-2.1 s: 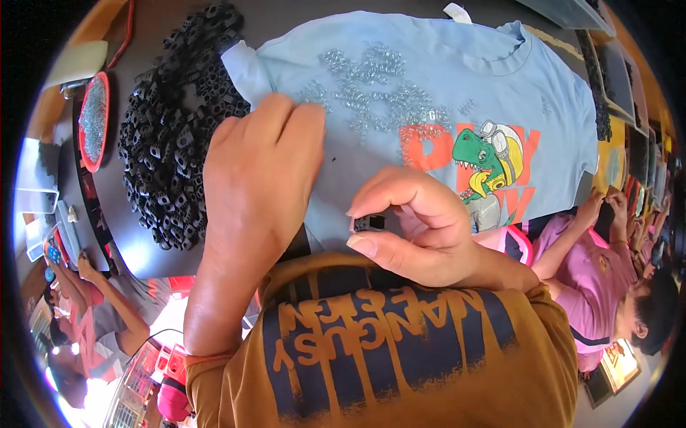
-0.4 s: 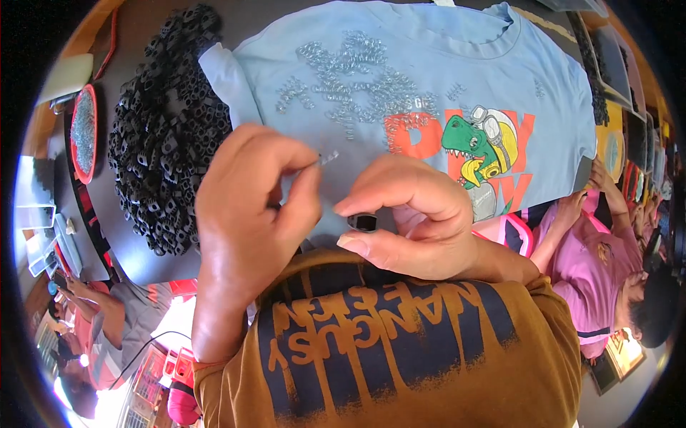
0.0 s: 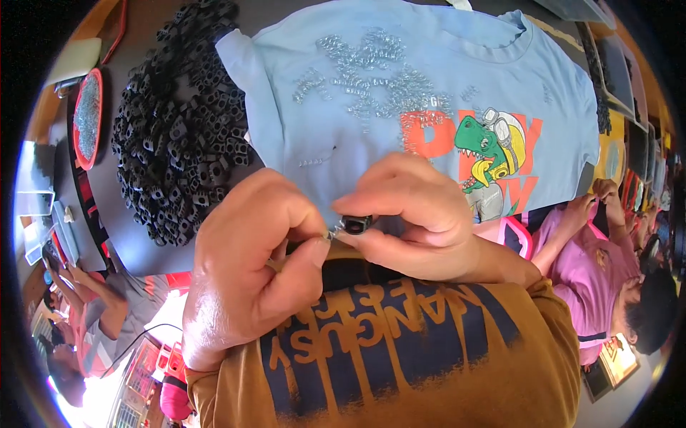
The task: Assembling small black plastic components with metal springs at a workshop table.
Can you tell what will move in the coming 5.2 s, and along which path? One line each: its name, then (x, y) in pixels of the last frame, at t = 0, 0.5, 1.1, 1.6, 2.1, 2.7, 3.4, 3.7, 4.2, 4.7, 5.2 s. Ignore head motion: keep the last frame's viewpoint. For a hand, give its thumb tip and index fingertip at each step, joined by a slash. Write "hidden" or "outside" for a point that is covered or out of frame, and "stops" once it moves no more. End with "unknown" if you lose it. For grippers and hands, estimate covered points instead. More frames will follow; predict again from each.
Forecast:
black plastic cord-lock housing: (356, 224) (342, 243) (346, 235) (349, 229) (351, 226) (352, 227) (346, 229) (344, 227) (357, 225) (368, 213) (346, 207)
small metal spring: (334, 231) (331, 245) (339, 237) (345, 230) (346, 226) (352, 226) hidden hidden hidden hidden hidden
black plastic plunger: hidden hidden hidden hidden (319, 225) (333, 227) (331, 226) (329, 223) (338, 222) (352, 213) (322, 211)
left hand: (309, 247)/(308, 239) (309, 249)/(304, 246) (322, 236)/(302, 237) (248, 166)/(237, 153) (305, 235)/(311, 216) (321, 236)/(325, 224) (313, 237)/(315, 230) (309, 231)/(314, 221) (313, 233)/(324, 214) (321, 223)/(333, 203) (302, 224)/(306, 211)
right hand: (355, 237)/(344, 213) (351, 244)/(336, 227) (348, 235)/(334, 220) (348, 242)/(330, 216) (343, 237)/(344, 214) (343, 240)/(344, 218) (341, 249)/(339, 225) (342, 245)/(339, 222) (352, 246)/(345, 223) (358, 231)/(352, 208) (347, 225)/(333, 200)

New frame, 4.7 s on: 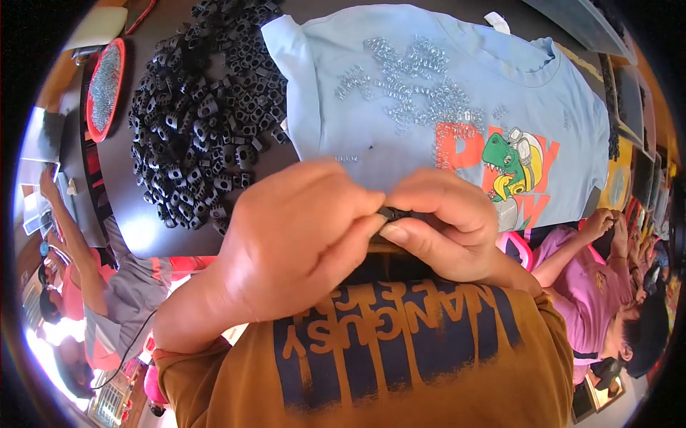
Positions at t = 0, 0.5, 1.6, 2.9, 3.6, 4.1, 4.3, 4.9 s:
black plastic cord-lock housing: (399, 214) (378, 206) (358, 201) (373, 214) (375, 220) (367, 219) (369, 220) hidden
black plastic plunger: (385, 213) (356, 208) (353, 198) hidden (364, 210) (362, 214) (361, 215) hidden
left hand: (351, 219)/(368, 201) (334, 219)/(341, 206) (337, 203)/(340, 163) (351, 203)/(365, 186) (371, 210)/(372, 185) (360, 227)/(369, 182) (372, 222)/(370, 181) unknown
right hand: (387, 230)/(384, 208) (377, 224)/(366, 198) (391, 202)/(360, 202) (399, 203)/(365, 205) (399, 201)/(357, 202) (400, 207)/(369, 210) (394, 204)/(361, 214) (356, 286)/(331, 285)

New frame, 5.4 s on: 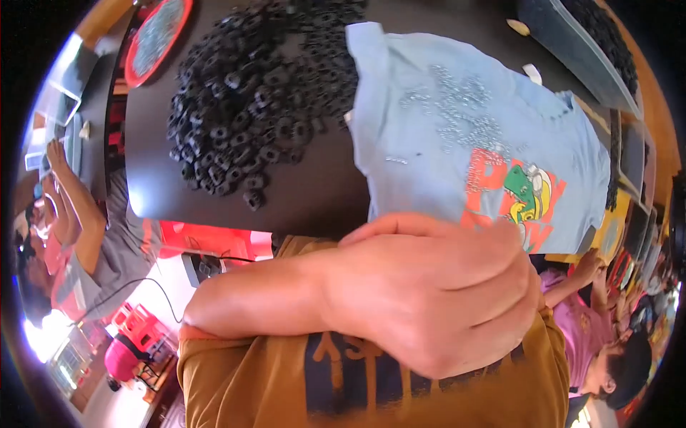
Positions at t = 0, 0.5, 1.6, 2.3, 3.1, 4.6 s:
left hand: (483, 277)/(512, 267) (466, 328)/(489, 344) (443, 323)/(449, 347) (463, 339)/(456, 357) (459, 325)/(469, 346) outside
right hand: (389, 245)/(368, 231) (356, 265)/(337, 241) (390, 312)/(363, 265) (420, 347)/(379, 276) (418, 358)/(371, 299) (244, 215)/(185, 203)

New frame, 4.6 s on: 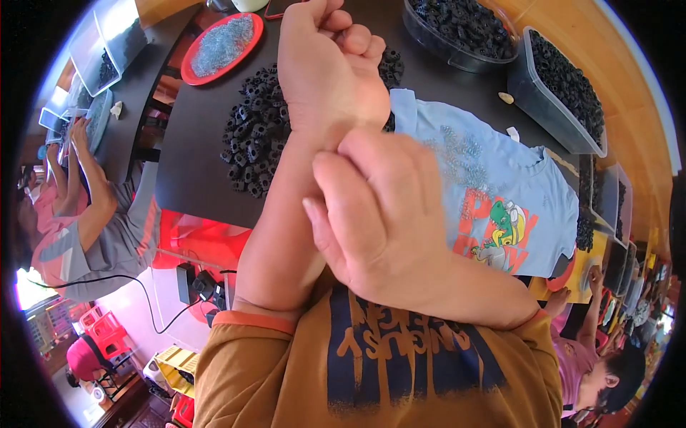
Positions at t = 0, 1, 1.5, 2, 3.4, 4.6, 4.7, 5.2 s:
left hand: outside (320, 31)/(328, 30) (325, 35)/(332, 35) (329, 39)/(337, 39) (326, 36)/(335, 37) (278, 77)/(289, 80) (254, 152)/(264, 154) (261, 266)/(265, 264)
right hand: (326, 199)/(324, 164) (326, 241)/(318, 192) (322, 235)/(318, 194) (326, 242)/(321, 203) (333, 241)/(331, 195) (361, 264)/(345, 237) (394, 248)/(381, 225) (393, 242)/(380, 228)

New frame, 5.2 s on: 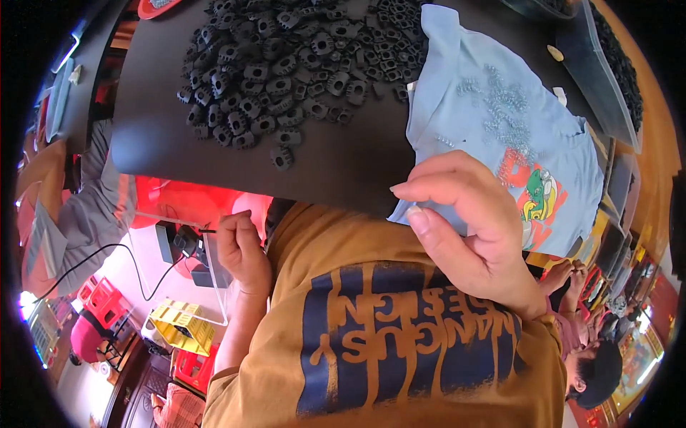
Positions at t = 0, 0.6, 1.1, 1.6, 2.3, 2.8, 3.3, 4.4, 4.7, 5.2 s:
black plastic cord-lock housing: (282, 158) (282, 158) (321, 180) (420, 205) (452, 181) (455, 268) (465, 244) (482, 207) (478, 201) (499, 214)
small metal spring: hidden hidden hidden hidden hidden hidden hidden (462, 202) (473, 197) (502, 215)
left hand: (244, 221)/(249, 218) (279, 168)/(266, 146) (314, 185)/(316, 168) (403, 197)/(393, 170) (364, 99)/(373, 79) (398, 132)/(403, 125) (412, 150)/(425, 140) (445, 204)/(457, 194) (453, 195)/(474, 185) (409, 147)/(438, 114)
right hand: (423, 212)/(408, 193) (441, 219)/(429, 204) (477, 208)/(475, 186) (427, 225)/(421, 188) (466, 199)/(461, 165) (458, 280)/(456, 259) (473, 259)/(468, 232) (481, 220)/(492, 199) (478, 216)/(487, 194) (506, 231)/(505, 200)

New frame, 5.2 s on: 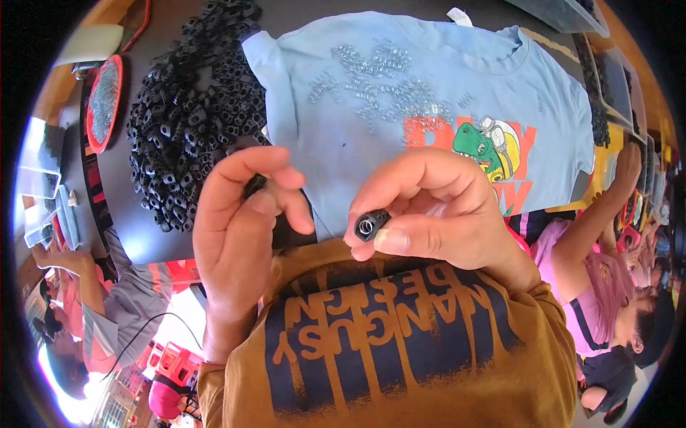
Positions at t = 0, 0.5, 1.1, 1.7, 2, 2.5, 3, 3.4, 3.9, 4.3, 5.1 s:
black plastic cord-lock housing: (371, 224) (363, 179) (337, 189) (333, 197) (332, 197) (331, 203) (332, 188) (333, 190) (338, 181) (323, 187) (317, 185)
black plastic plunger: (255, 186) (274, 198) (295, 203) (312, 203) (301, 196) (315, 205) (313, 183) (314, 189) (329, 180) (321, 179) (300, 176)
small metal spring: (366, 227) (358, 178) (331, 190) (325, 196) (322, 198) hidden hidden hidden hidden hidden hidden
left hand: (261, 198)/(275, 151) (290, 209)/(305, 178) (289, 219)/(315, 171) (296, 210)/(321, 181) (293, 207)/(302, 177) (301, 214)/(305, 193) (304, 203)/(306, 181) (297, 198)/(302, 180) (320, 197)/(315, 171) (327, 197)/(309, 155) (326, 185)/(292, 138)
right hand: (383, 241)/(361, 209) (378, 222)/(361, 184) (354, 201)/(337, 173) (345, 221)/(330, 188) (342, 218)/(328, 189) (339, 216)/(331, 199) (336, 204)/(331, 191) (338, 203)/(327, 186) (342, 199)/(334, 179) (345, 188)/(330, 182) (343, 189)/(329, 177)

